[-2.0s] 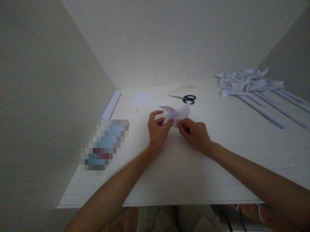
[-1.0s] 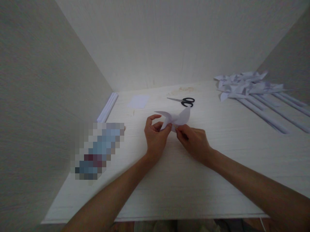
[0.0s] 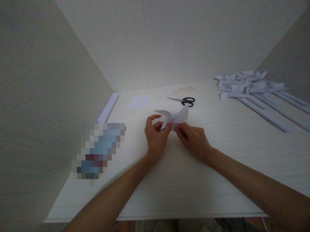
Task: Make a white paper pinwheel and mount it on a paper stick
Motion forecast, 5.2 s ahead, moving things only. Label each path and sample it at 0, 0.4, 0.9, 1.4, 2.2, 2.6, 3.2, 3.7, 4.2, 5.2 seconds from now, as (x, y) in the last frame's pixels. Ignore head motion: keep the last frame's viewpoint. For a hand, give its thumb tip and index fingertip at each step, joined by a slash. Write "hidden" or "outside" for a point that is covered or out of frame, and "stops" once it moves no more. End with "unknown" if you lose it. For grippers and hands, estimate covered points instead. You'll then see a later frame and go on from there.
right hand: (177, 129)/(178, 132) (178, 128)/(177, 132) (177, 128)/(177, 132) (178, 127)/(178, 130) (179, 126)/(176, 129) (179, 126)/(176, 129) (179, 127)/(177, 129) (179, 125)/(178, 129) (177, 126)/(177, 129) (178, 122)/(178, 126)

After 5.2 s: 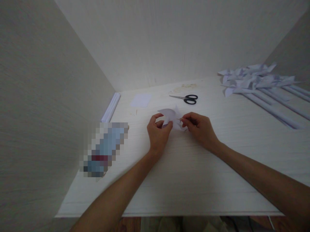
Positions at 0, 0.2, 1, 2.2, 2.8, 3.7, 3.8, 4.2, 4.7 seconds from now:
left hand: (173, 122)/(164, 115) (173, 122)/(165, 115) (172, 116)/(177, 121) (174, 119)/(174, 118) (173, 120)/(167, 115) (167, 115)/(172, 117) (169, 116)/(174, 123) (174, 119)/(173, 115) (174, 120)/(176, 122)

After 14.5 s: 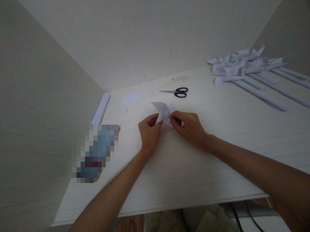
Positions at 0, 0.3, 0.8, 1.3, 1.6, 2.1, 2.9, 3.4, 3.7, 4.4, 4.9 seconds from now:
white paper pinwheel: (164, 113) (164, 114) (164, 115) (164, 115) (165, 117) (166, 118) stops

